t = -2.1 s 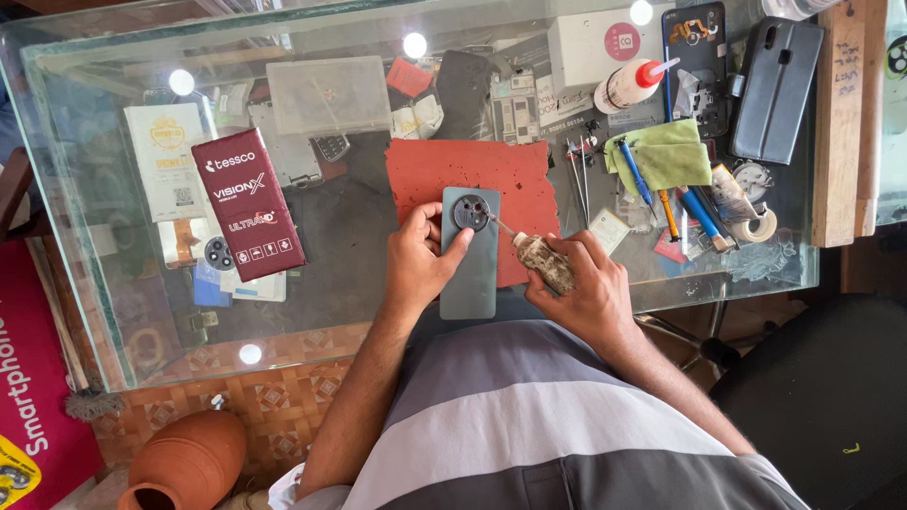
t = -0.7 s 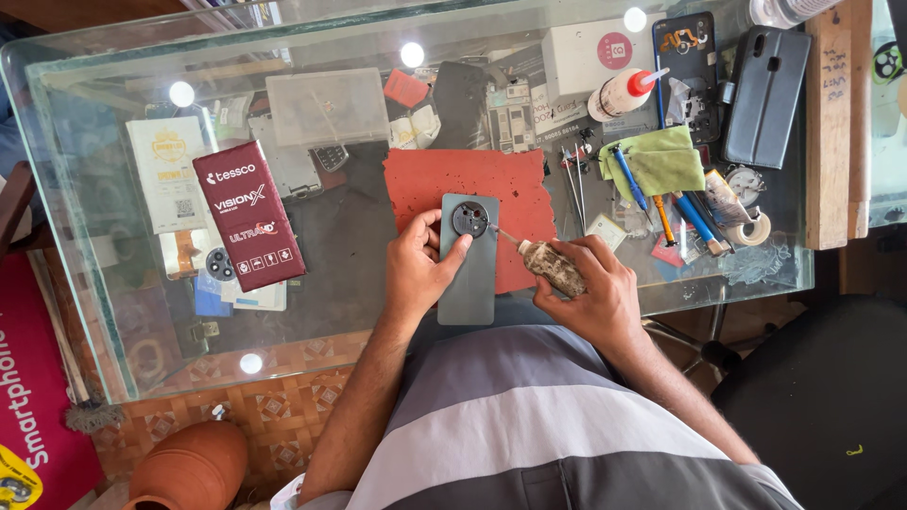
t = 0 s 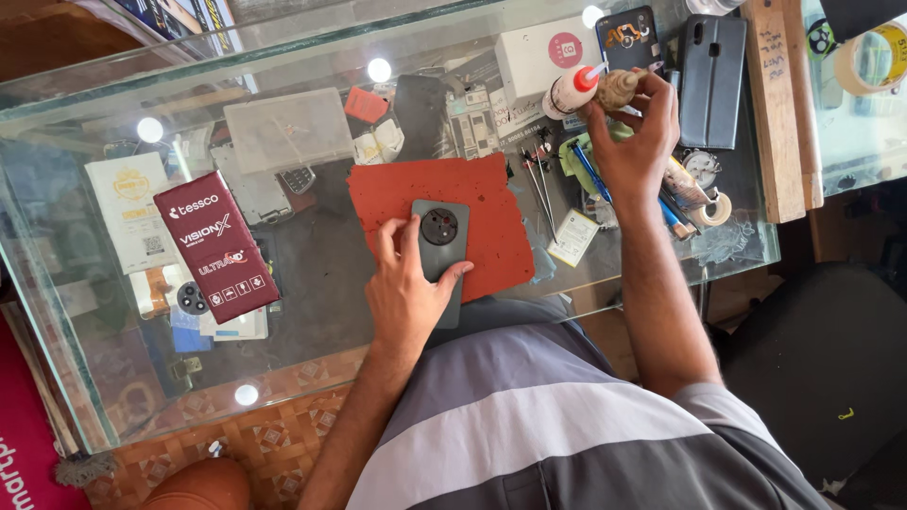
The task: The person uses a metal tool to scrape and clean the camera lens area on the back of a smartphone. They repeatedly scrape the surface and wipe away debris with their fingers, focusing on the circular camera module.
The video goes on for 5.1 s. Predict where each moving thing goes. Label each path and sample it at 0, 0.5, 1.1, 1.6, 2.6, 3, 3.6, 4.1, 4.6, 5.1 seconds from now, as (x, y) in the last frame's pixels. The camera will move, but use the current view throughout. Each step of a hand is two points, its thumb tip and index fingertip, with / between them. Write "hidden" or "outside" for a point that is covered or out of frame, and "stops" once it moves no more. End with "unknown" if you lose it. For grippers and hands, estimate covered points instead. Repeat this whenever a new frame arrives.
grey-green phone back panel: (441, 261) (440, 264) (460, 255) stops
metal tweezers: (541, 191) (532, 179) (484, 242) (477, 238) (469, 238) (474, 214) (470, 235) (472, 228) (478, 235) (469, 230)
left hand: (470, 264)/(414, 217) (470, 261)/(413, 218) (461, 239)/(419, 208) stops
right hand: (594, 106)/(635, 77) (541, 194)/(550, 190) (486, 254)/(487, 238) (477, 249)/(489, 244) (470, 247)/(480, 244) (479, 228)/(491, 232) (474, 248)/(487, 244) (474, 239)/(487, 240) (479, 244)/(496, 244) (475, 240)/(490, 237)

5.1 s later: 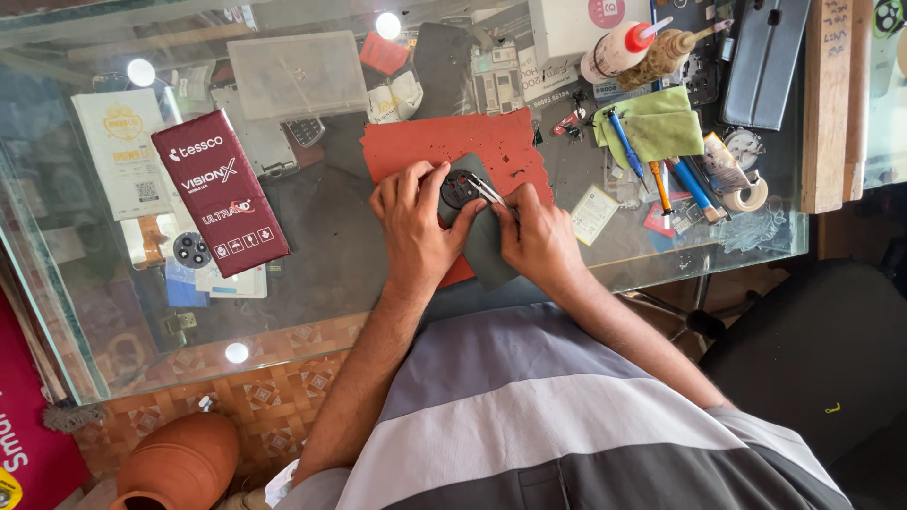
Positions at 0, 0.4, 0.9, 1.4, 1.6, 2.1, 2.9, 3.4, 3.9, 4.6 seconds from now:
grey-green phone back panel: (482, 221) (481, 220) (483, 221) (483, 220) (483, 222) (492, 229) (505, 205) (522, 204) (522, 204) (525, 217)
metal tweezers: (493, 197) (499, 181) (494, 193) (489, 192) (511, 166) (519, 191) (514, 178) (505, 215) (528, 204) (541, 172)
left hand: (483, 203)/(446, 164) (481, 201)/(444, 165) (481, 202)/(445, 165) (480, 202)/(444, 163) (481, 204)/(442, 164) (477, 210)/(434, 182) (502, 222)/(448, 165) (496, 256)/(462, 211) (481, 239)/(453, 205) (485, 242)/(461, 196)
right hand: (498, 208)/(515, 205) (504, 197)/(519, 194) (499, 201)/(515, 199) (494, 202)/(510, 204) (513, 183)/(528, 189) (524, 209)/(532, 198) (518, 192)/(525, 181) (507, 226)/(517, 221) (533, 216)/(540, 211) (552, 183)/(556, 172)

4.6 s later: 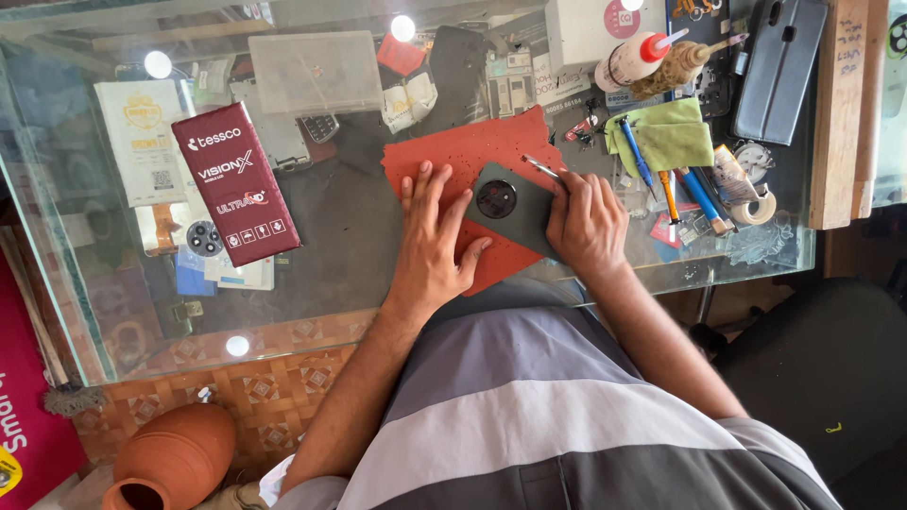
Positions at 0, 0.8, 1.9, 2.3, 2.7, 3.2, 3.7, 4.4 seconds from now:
grey-green phone back panel: (530, 215) (538, 199) (532, 186) (529, 179) (529, 181) (531, 180) (526, 170) (526, 171)
metal tweezers: (548, 171) (507, 226) (501, 210) (488, 211) (493, 201) (500, 187) (498, 206) (489, 206)
left hand: (489, 238)/(468, 191) (491, 229)/(476, 208) (482, 226)/(475, 209) (479, 219)/(473, 207) (484, 225)/(475, 213) (486, 229)/(478, 208) (469, 201)/(458, 151) (472, 206)/(463, 158)
right hand: (558, 183)/(563, 172) (508, 238)/(522, 237) (506, 223)/(516, 223) (488, 223)/(501, 223) (496, 217)/(504, 226) (502, 201)/(505, 208) (509, 224)/(514, 215) (491, 219)/(501, 213)

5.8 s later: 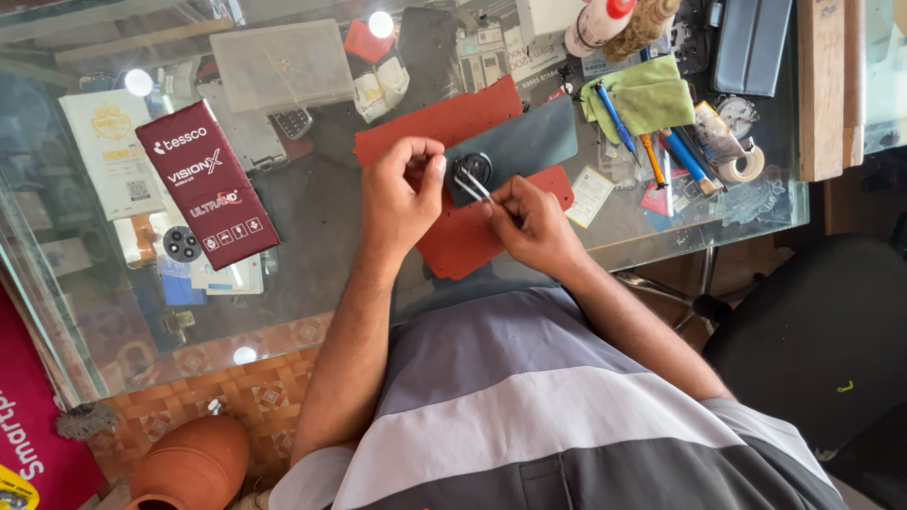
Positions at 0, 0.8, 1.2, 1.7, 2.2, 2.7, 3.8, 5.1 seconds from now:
grey-green phone back panel: (510, 152) (478, 134) (481, 138) (476, 136) (471, 131) (473, 130) (467, 120) (462, 117)
metal tweezers: (480, 191) (473, 208) (473, 204) (470, 206) (464, 204) (468, 198) (468, 196) (493, 173)
left hand: (442, 157)/(438, 148) (426, 172)/(434, 181) (428, 173)/(435, 176) (426, 174)/(434, 179) (424, 176)/(432, 179) (427, 176)/(432, 176) (426, 173)/(430, 172) (421, 168)/(426, 166)
right hand: (489, 209)/(495, 210) (479, 222)/(489, 218) (484, 217)/(490, 217) (477, 219)/(485, 217) (469, 219)/(482, 214) (480, 212)/(486, 211) (477, 211)/(488, 214) (499, 190)/(508, 195)

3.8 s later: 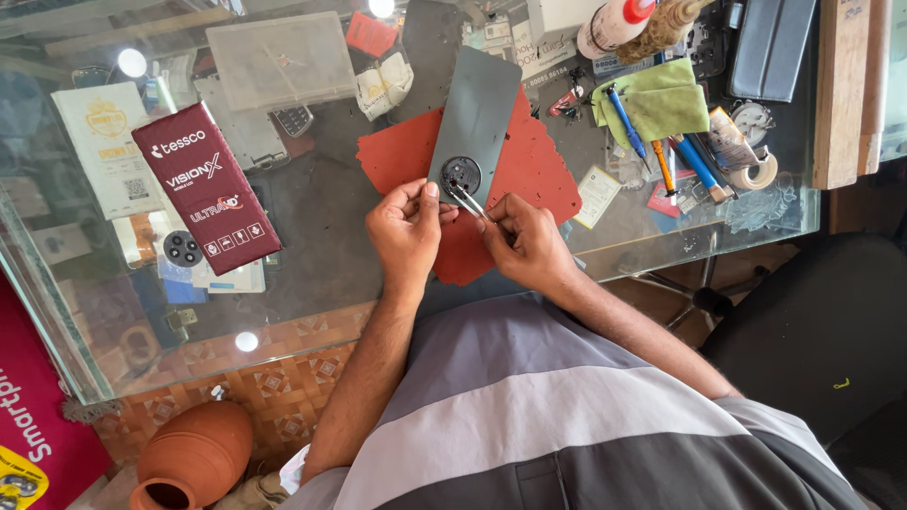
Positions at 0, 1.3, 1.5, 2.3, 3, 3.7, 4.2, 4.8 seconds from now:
grey-green phone back panel: (475, 129) (470, 127) (430, 99) (372, 103) (379, 106) (441, 166) (486, 202) (493, 204)
metal tweezers: (475, 208) (501, 185) (560, 150) (514, 163) (532, 130) (557, 133) (578, 199) (521, 204)
left hand: (432, 184)/(436, 181) (427, 179)/(432, 175) (387, 172)/(393, 166) (335, 173)/(346, 169) (341, 176)/(350, 175) (366, 182)/(377, 183) (414, 180)/(432, 179) (448, 193)/(443, 161)
right hand: (483, 224)/(495, 227) (507, 203)/(516, 208) (566, 171)/(572, 175) (513, 173)/(524, 169) (537, 148)/(549, 148) (567, 156)/(568, 131) (560, 208)/(568, 199) (508, 207)/(509, 187)

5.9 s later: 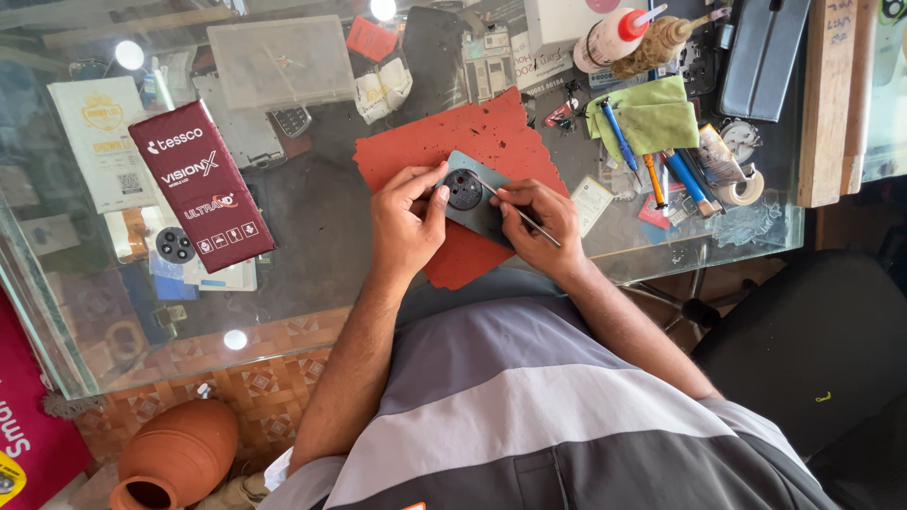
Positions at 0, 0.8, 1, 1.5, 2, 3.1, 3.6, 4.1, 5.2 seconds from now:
grey-green phone back panel: (490, 204) (490, 202) (490, 202) (491, 201) (491, 202) (491, 203) (492, 204) (491, 205) (477, 246)
metal tweezers: (520, 213) (500, 222) (501, 219) (502, 214) (505, 215) (511, 217) (510, 222) (509, 220) (589, 138)
left hand: (445, 186)/(447, 162) (437, 185)/(446, 165) (437, 185)/(446, 165) (438, 184)/(447, 164) (438, 185)/(447, 165) (438, 184)/(447, 164) (438, 185)/(449, 167) (439, 185)/(448, 165) (456, 197)/(458, 183)
right hand: (506, 203)/(508, 200) (491, 222)/(485, 210) (491, 217)/(488, 205) (492, 212)/(490, 203) (495, 213)/(493, 203) (497, 209)/(499, 201) (495, 213)/(502, 207) (496, 212)/(499, 208) (488, 205)/(491, 191)

